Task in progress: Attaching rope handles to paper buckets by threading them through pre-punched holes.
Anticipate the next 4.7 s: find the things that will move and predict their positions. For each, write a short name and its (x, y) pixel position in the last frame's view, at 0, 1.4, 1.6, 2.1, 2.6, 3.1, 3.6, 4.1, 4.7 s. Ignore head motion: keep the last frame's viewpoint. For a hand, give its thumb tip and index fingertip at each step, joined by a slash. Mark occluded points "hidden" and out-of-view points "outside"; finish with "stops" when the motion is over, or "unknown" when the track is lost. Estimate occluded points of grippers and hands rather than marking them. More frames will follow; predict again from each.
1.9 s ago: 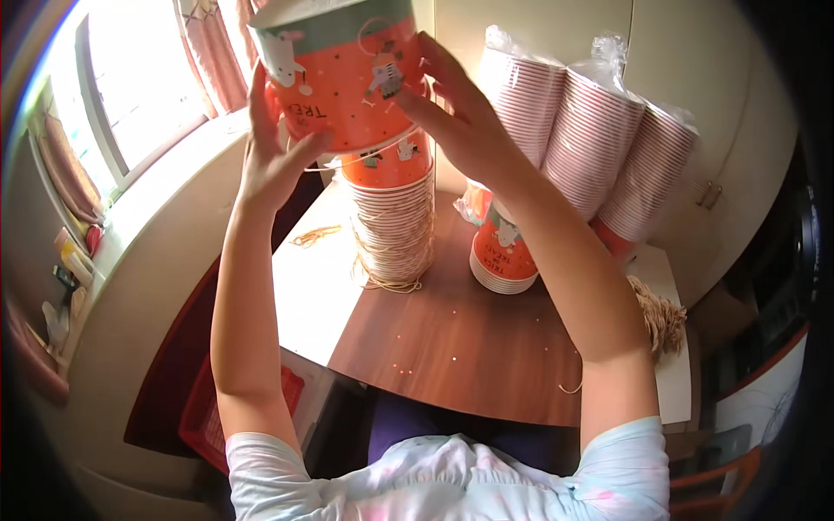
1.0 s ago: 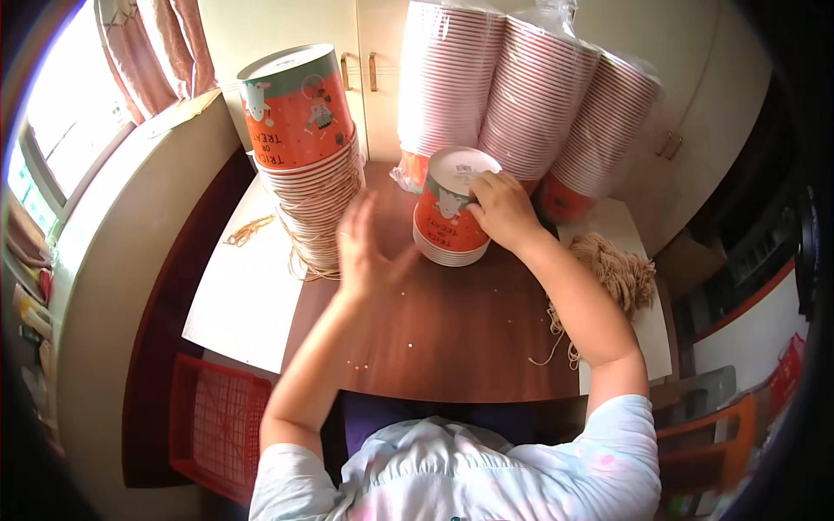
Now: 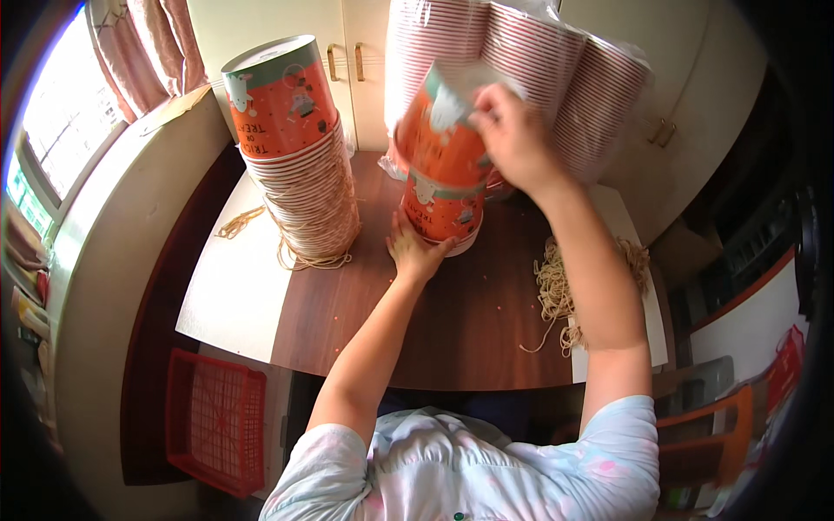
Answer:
orange printed paper bucket: (450, 124) (425, 308) (425, 308) (425, 308) (425, 308) (425, 308) (424, 308) (410, 316) (411, 319)
tan rope handle: hidden (520, 321) (476, 377) (466, 380) (464, 384) (468, 383) (477, 287) (445, 288) (447, 290)
left hand: (453, 243)/(396, 206) (448, 391)/(458, 373) (474, 406)/(472, 376) (463, 407)/(463, 400) (465, 408)/(467, 396) (458, 410)/(462, 398) (380, 266)/(373, 256) (383, 262)/(374, 266) (385, 269)/(389, 258)
right hand: (472, 113)/(482, 108) (503, 371)/(508, 368) (491, 401)/(494, 395) (483, 405)/(486, 401) (471, 414)/(467, 393) (485, 400)/(480, 389) (468, 256)/(471, 252) (451, 288)/(452, 286) (453, 286)/(455, 284)

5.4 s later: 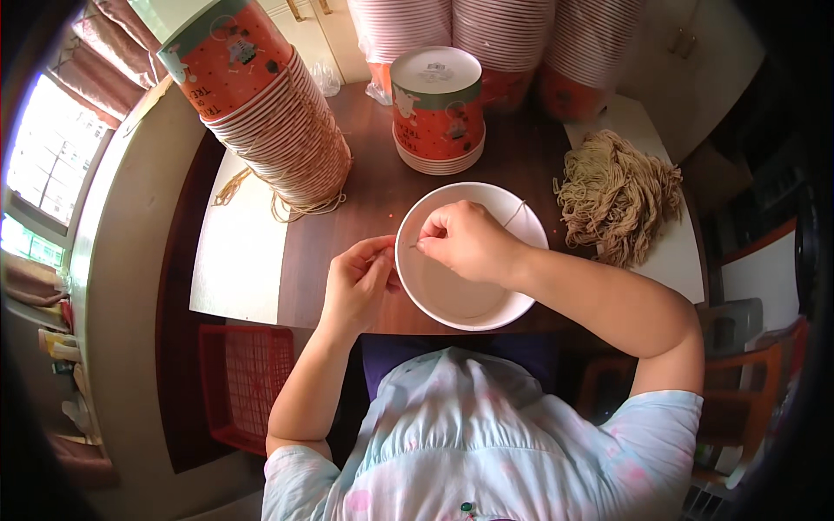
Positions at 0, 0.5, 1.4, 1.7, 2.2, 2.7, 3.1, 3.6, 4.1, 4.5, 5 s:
orange printed paper bucket: (470, 258) (469, 258) (484, 232) (481, 217) (473, 214) (463, 215) (464, 215) (465, 212) (464, 211) (464, 211) (452, 206)
tan rope handle: (508, 219) (505, 220) (410, 271) (422, 256) (441, 282) (429, 295) (418, 294) (421, 293) (429, 286) (428, 276) (416, 277)
left hand: (386, 247)/(399, 241) (393, 252)/(400, 240) (384, 274)/(394, 274) (408, 252)/(415, 252) (428, 278)/(431, 270) (415, 276)/(416, 253) (399, 263)/(411, 243) (401, 274)/(413, 246) (428, 302)/(422, 250) (410, 291)/(413, 262) (407, 283)/(395, 264)
right hand: (421, 244)/(429, 248) (414, 240)/(422, 245) (460, 316)/(470, 286) (481, 273)/(481, 274) (450, 307)/(440, 288) (441, 313)/(448, 299) (418, 318)/(430, 302) (433, 306)/(438, 297) (446, 305)/(442, 294) (446, 297)/(444, 285) (430, 288)/(425, 270)

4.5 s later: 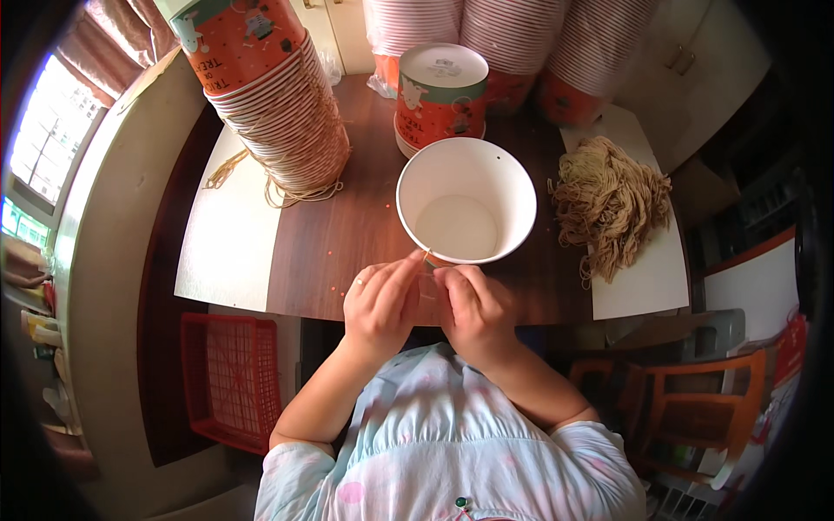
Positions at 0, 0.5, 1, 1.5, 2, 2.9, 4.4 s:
orange printed paper bucket: (465, 202) (453, 198) (419, 193) (422, 192) (416, 193) (403, 193) (407, 187)
tan rope handle: (429, 263) (415, 265) (401, 269) (399, 266) (395, 267) (402, 267) (408, 271)
left hand: (410, 278)/(416, 248) (406, 271)/(394, 252) (393, 272)/(380, 253) (392, 271)/(376, 246) (392, 273)/(378, 247) (390, 284)/(391, 275) (391, 274)/(390, 269)
right hand: (445, 285)/(444, 273) (428, 277)/(425, 258) (410, 274)/(402, 264) (410, 280)/(408, 270) (407, 272)/(402, 260) (412, 272)/(399, 264) (414, 263)/(407, 265)

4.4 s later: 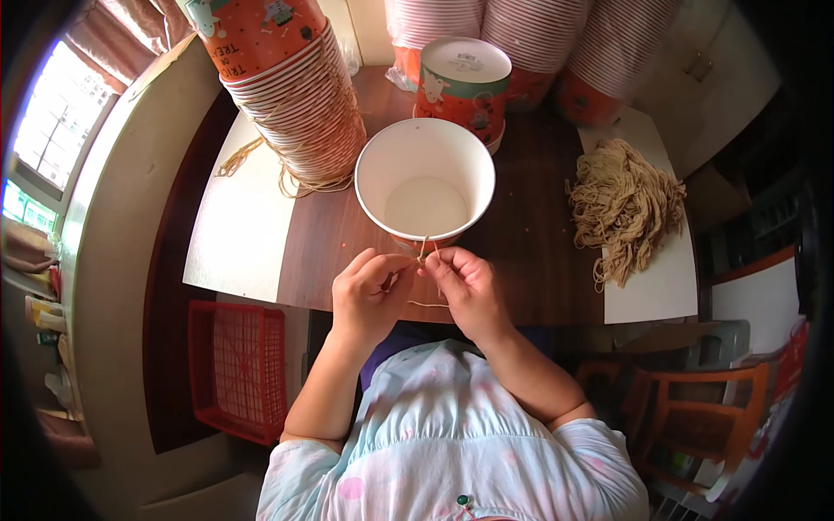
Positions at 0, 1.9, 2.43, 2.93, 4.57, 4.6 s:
orange printed paper bucket: (425, 181) (426, 185) (408, 206) (465, 226) stops
tan rope handle: (424, 267) (416, 277) (427, 295) (412, 274) (513, 261) (514, 262)
left hand: (406, 270)/(406, 264) (398, 296)/(398, 298) (413, 323)/(408, 328) (299, 278)/(298, 281) (397, 183)/(405, 180) (397, 186)/(408, 182)
right hand: (430, 258)/(422, 261) (442, 266)/(448, 254) (442, 267)/(440, 259) (535, 267)/(537, 262) (444, 191)/(446, 194) (442, 192)/(445, 195)

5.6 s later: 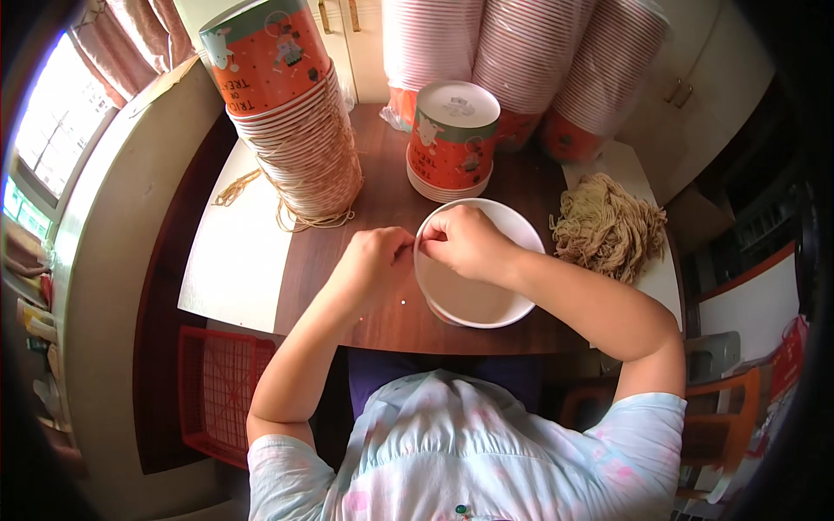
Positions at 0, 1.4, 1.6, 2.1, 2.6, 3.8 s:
orange printed paper bucket: (478, 263) (486, 258) (492, 255) (477, 263) (433, 242) (411, 241)
tan rope handle: (420, 242) (482, 263) (500, 252) (482, 272) (431, 274) (414, 256)
left hand: (409, 252)/(412, 248) (435, 300)/(436, 305) (438, 301)/(439, 306) (425, 323)/(431, 317) (423, 316)/(419, 312) (413, 323)/(412, 313)
right hand: (425, 246)/(425, 248) (493, 325)/(490, 311) (465, 314)/(465, 301) (465, 344)/(465, 331) (450, 321)/(450, 313) (433, 312)/(419, 306)

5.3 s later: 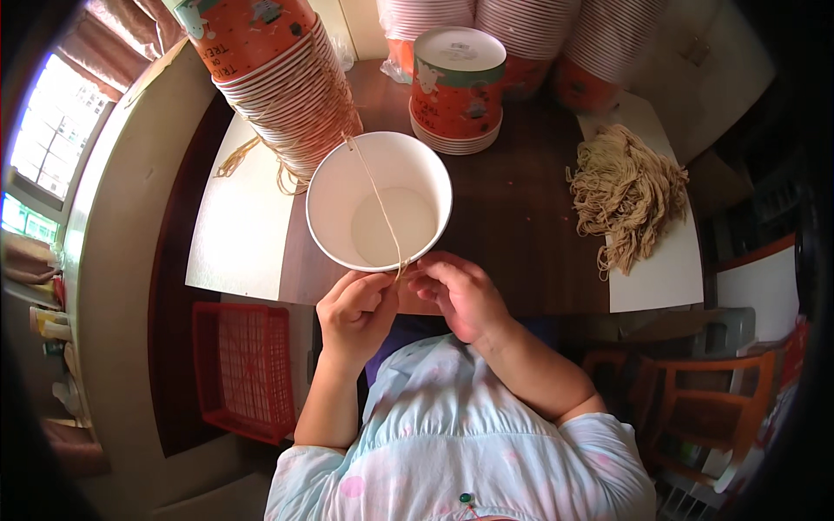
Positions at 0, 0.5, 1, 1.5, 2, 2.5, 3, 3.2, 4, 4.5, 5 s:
orange printed paper bucket: (379, 202) (387, 194) (387, 193) (389, 189) (396, 195) (404, 199) (329, 164) (179, 87) (256, 8) (251, 15) (251, 15)
tan rope handle: (383, 212) (389, 207) (389, 205) (385, 203) (386, 200) (382, 197) (377, 236) (279, 247) hidden hidden hidden
left hand: (390, 285)/(389, 277) (392, 274)/(388, 267) (396, 272)/(393, 269) (397, 278)/(395, 274) (381, 265)/(383, 270) (340, 254)/(348, 265) (212, 250)/(230, 199) (123, 221)/(105, 129) (267, 41)/(202, 30) (458, 160)/(396, 110) (479, 144)/(398, 107)
right hand: (429, 260)/(414, 263) (428, 265)/(436, 250) (424, 269)/(426, 262) (435, 261)/(431, 249) (406, 276)/(404, 267) (424, 259)/(420, 213) (426, 149)/(404, 107) (350, 128)/(281, 20) (307, 32)/(315, 16) (468, 92)/(471, 74) (455, 72)/(463, 61)

